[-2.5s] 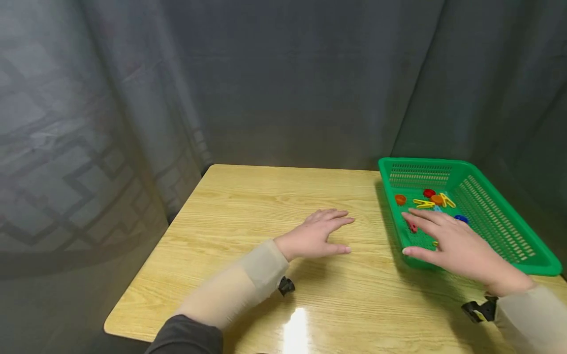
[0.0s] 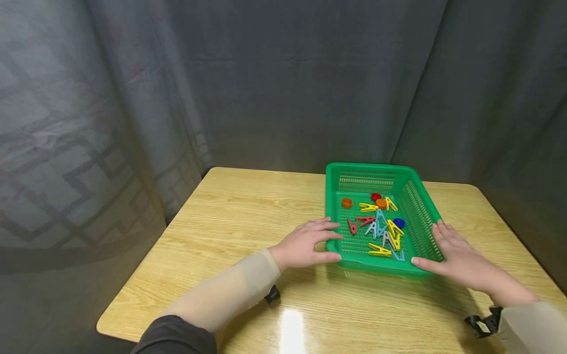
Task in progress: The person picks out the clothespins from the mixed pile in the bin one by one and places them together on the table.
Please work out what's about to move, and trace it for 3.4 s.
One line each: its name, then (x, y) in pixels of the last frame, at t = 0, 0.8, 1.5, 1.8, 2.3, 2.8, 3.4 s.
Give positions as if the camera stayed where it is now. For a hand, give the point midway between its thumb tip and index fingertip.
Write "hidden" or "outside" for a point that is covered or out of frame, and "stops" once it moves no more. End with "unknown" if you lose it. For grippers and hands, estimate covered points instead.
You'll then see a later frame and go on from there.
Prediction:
green plastic basket: (379, 218) (388, 218) stops
left hand: (346, 250) (345, 251) (344, 251) (344, 250) (349, 242) (360, 242) (362, 246)
right hand: (432, 245) (433, 248) (442, 249) stops

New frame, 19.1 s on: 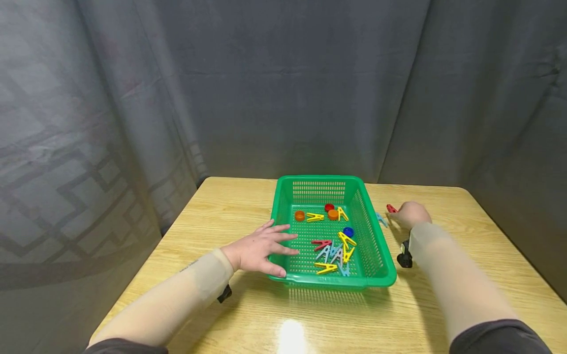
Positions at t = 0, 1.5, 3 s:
red clothespin: (392, 209) (392, 221) hidden
right hand: (401, 220) (402, 221) (351, 188)

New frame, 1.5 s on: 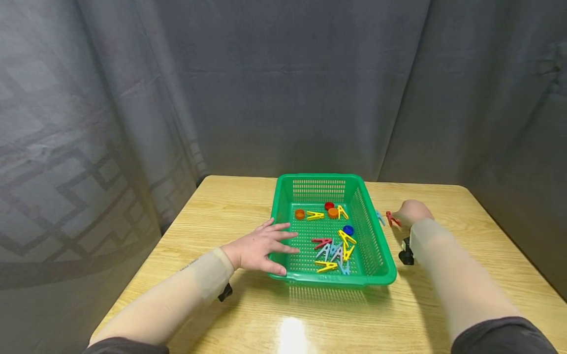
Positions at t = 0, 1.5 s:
right hand: (402, 220) (351, 186)

